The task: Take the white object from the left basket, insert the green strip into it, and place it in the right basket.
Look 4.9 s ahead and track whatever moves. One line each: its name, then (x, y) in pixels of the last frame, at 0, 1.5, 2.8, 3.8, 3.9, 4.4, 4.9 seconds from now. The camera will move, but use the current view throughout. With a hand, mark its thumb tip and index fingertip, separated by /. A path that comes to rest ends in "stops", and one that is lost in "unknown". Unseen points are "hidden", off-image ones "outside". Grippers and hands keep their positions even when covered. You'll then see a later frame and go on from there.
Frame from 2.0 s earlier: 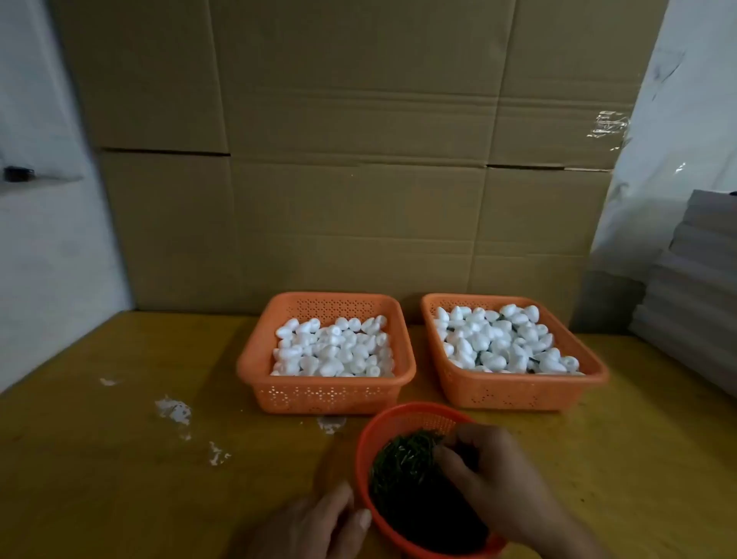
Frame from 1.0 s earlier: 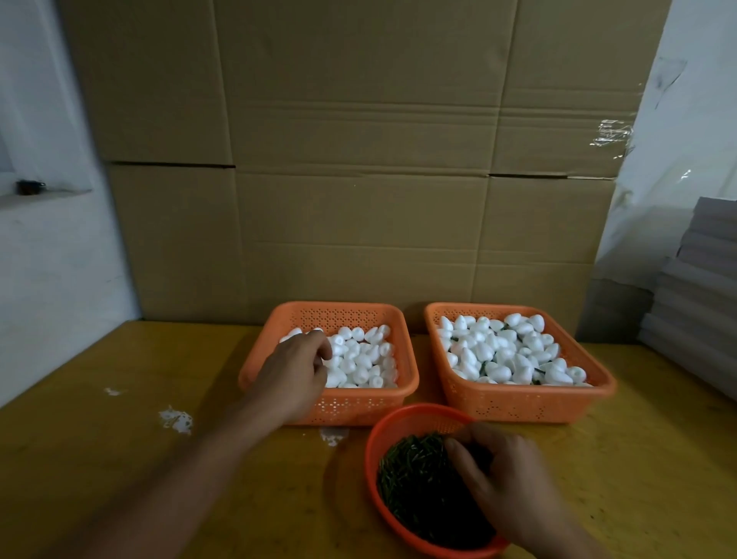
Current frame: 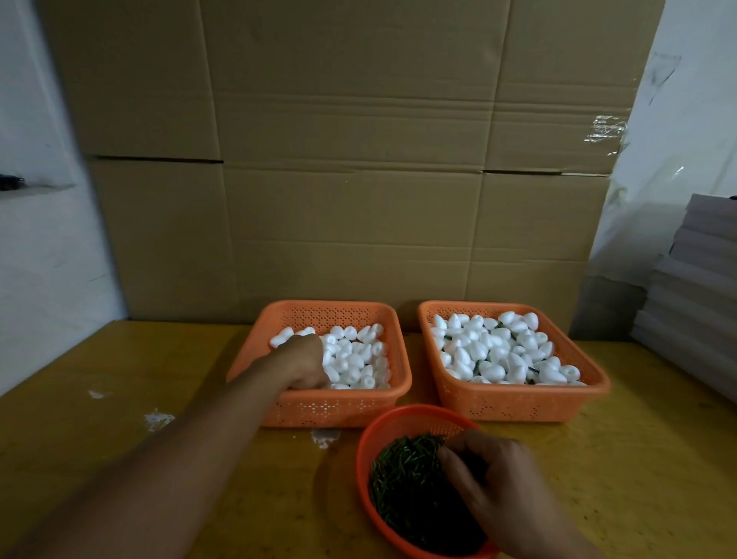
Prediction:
white foam bud: hidden (385, 437) (386, 442) (387, 449) (387, 450) (398, 457) (397, 447)
left hand: (331, 383)/(323, 365) (395, 452)/(405, 424) (384, 427)/(396, 434) (385, 427)/(398, 455) (386, 429)/(400, 454) (406, 449)/(406, 452) (409, 460)/(419, 448)
right hand: (440, 457)/(442, 464) (395, 496)/(416, 481) (422, 464)/(414, 457) (409, 482)/(409, 477) (409, 472)/(409, 474) (407, 479)/(405, 481) (406, 471)/(405, 476)

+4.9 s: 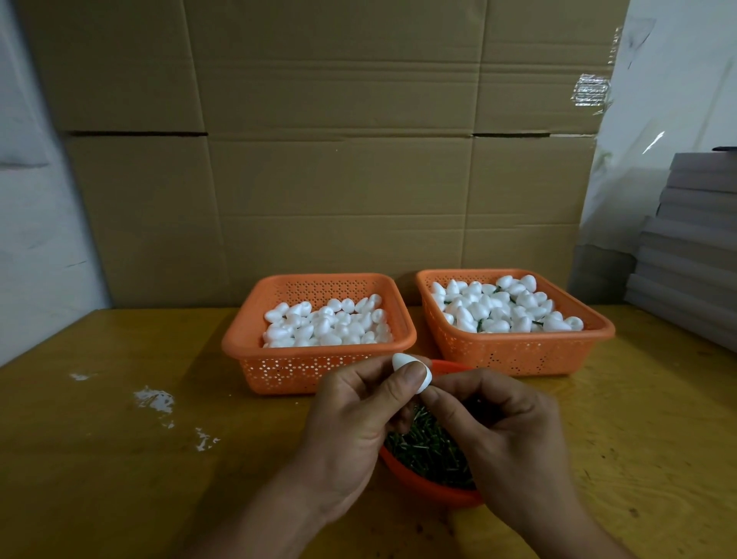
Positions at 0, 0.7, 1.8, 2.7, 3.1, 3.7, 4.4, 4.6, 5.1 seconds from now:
white foam bud: (412, 371) (409, 369) (440, 331) hidden hidden hidden hidden hidden hidden
left hand: (428, 376)/(434, 376) (423, 366)/(425, 396) (424, 384)/(414, 327) (420, 392)/(412, 407) (402, 381)/(401, 421) (351, 343)/(370, 348) (340, 339)/(348, 330) (336, 338)/(347, 329) (333, 337)/(345, 336)
right hand: (424, 394)/(423, 397) (420, 401)/(416, 392) (446, 359)/(439, 365) (469, 316)/(512, 286) (469, 299)/(480, 310) (428, 400)/(416, 399) (415, 401)/(431, 413) (415, 403)/(429, 416) (414, 409)/(428, 418)

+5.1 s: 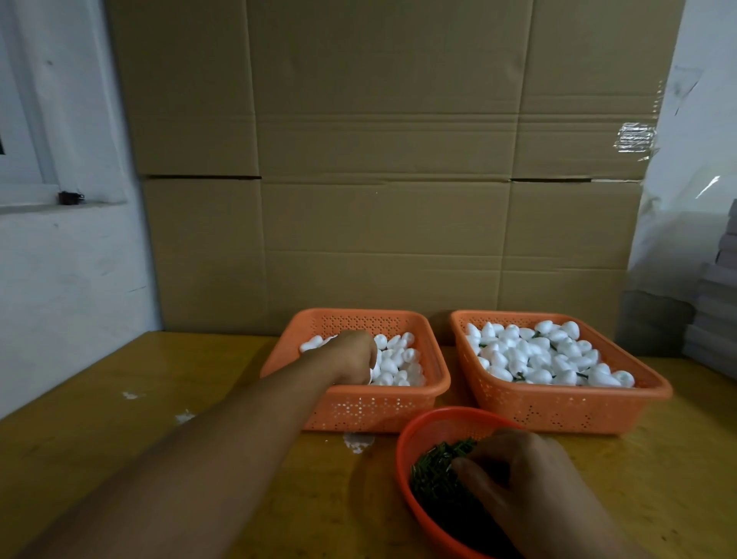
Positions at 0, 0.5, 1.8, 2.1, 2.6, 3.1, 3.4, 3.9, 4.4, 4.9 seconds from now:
white foam bud: hidden (402, 357) (432, 424) (425, 424) (422, 410) (418, 414) (416, 416) (422, 425) (429, 424) (435, 408)
thin green stem: hidden hidden hidden hidden (460, 433) (444, 429) (438, 431) (437, 434) hidden hidden
left hand: (366, 374)/(377, 374) (405, 355)/(409, 349) (433, 411)/(450, 422) (426, 406)/(433, 412) (423, 407)/(439, 411) (414, 392)/(425, 424) (413, 390)/(425, 425) (423, 399)/(426, 434) (438, 408)/(437, 432) (445, 413)/(451, 419)
right hand: (448, 461)/(462, 472) (448, 467)/(459, 475) (455, 490)/(469, 494) (463, 473)/(467, 482) (455, 441)/(459, 417) (463, 446)/(454, 435) (456, 442)/(447, 437) (450, 452)/(441, 438) (442, 446)/(438, 445) (443, 438)/(438, 435)

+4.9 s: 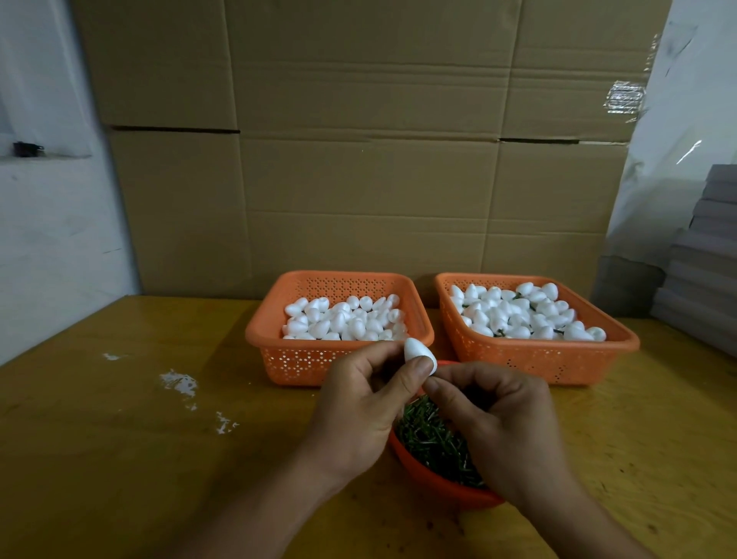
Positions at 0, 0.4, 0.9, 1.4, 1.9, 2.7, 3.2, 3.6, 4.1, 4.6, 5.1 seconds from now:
white foam bud: (419, 355) (416, 354) (414, 353) (422, 351) (497, 300) hidden hidden hidden hidden hidden hidden
white foam bud: hidden hidden hidden hidden hidden hidden hidden hidden hidden (380, 293) (396, 342)
left hand: (430, 359)/(435, 365) (431, 358)/(433, 376) (430, 358)/(430, 381) (422, 354)/(440, 376) (399, 355)/(426, 376) (395, 352)/(417, 372) (353, 298)/(358, 297) (370, 327)/(371, 313) (382, 331)/(381, 309) (370, 299)/(392, 284) (406, 344)/(412, 322)
right hand: (426, 383)/(422, 380) (424, 383)/(420, 389) (424, 386)/(420, 385) (428, 381)/(426, 383) (521, 320)/(519, 338) (534, 315)/(532, 331) (468, 347)/(467, 366) (456, 373)/(467, 399) (444, 385)/(456, 401) (441, 388)/(458, 409) (439, 402)/(440, 400)

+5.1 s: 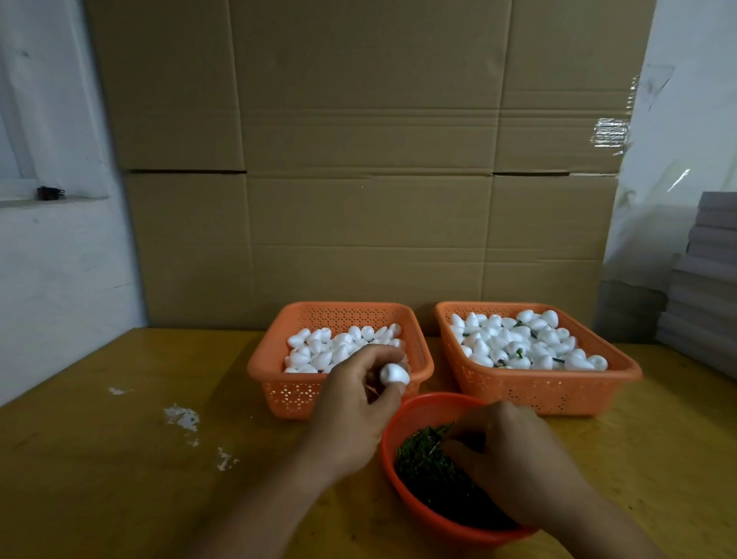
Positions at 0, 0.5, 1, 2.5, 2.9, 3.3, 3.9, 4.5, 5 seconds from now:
white foam bud: (394, 376) (420, 405) (419, 400) (401, 390) (404, 390) (405, 390) (412, 391) (413, 381) (410, 382)
left hand: (404, 378)/(409, 356) (444, 422)/(439, 399) (427, 404)/(436, 401) (400, 372)/(424, 383) (400, 373)/(422, 389) (402, 375)/(423, 391) (408, 380)/(422, 387) (421, 395)/(426, 375) (418, 386)/(431, 374)
right hand: (439, 437)/(440, 434) (423, 489)/(449, 463) (433, 465)/(457, 474) (430, 414)/(429, 405) (423, 409)/(426, 401) (424, 411)/(423, 403) (426, 408)/(426, 398) (420, 406)/(417, 410) (408, 415)/(405, 415)

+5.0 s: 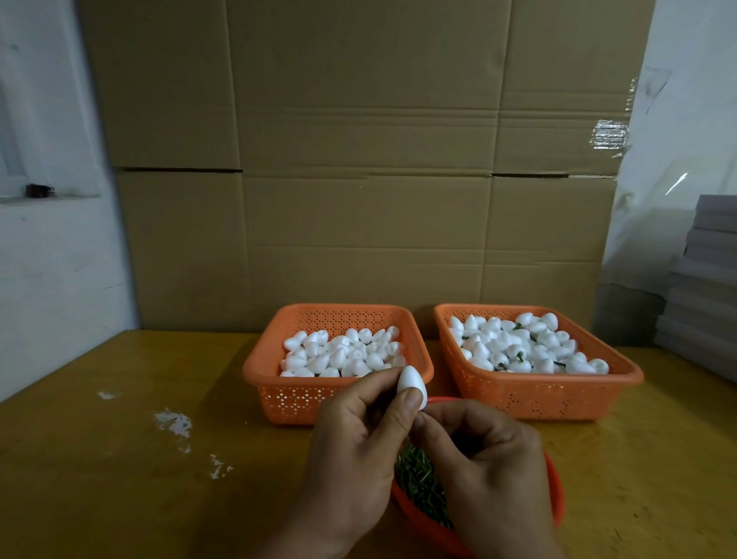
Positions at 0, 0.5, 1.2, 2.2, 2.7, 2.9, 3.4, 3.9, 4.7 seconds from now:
white foam bud: (411, 386) (413, 385) (475, 319) hidden hidden hidden hidden hidden hidden
left hand: (420, 391)/(433, 378) (424, 396)/(431, 370) (433, 412)/(432, 398) (431, 421)/(425, 426) (402, 386)/(380, 445) (375, 347)/(371, 366) (381, 348)/(383, 349) (389, 366)/(388, 355) (412, 347)/(416, 338)
right hand: (410, 421)/(407, 421) (408, 426)/(408, 426) (476, 344)/(474, 343) (518, 337)/(519, 351) (498, 370)/(485, 383) (480, 404)/(454, 391) (465, 428)/(438, 417) (463, 436)/(436, 425) (471, 433)/(442, 423)

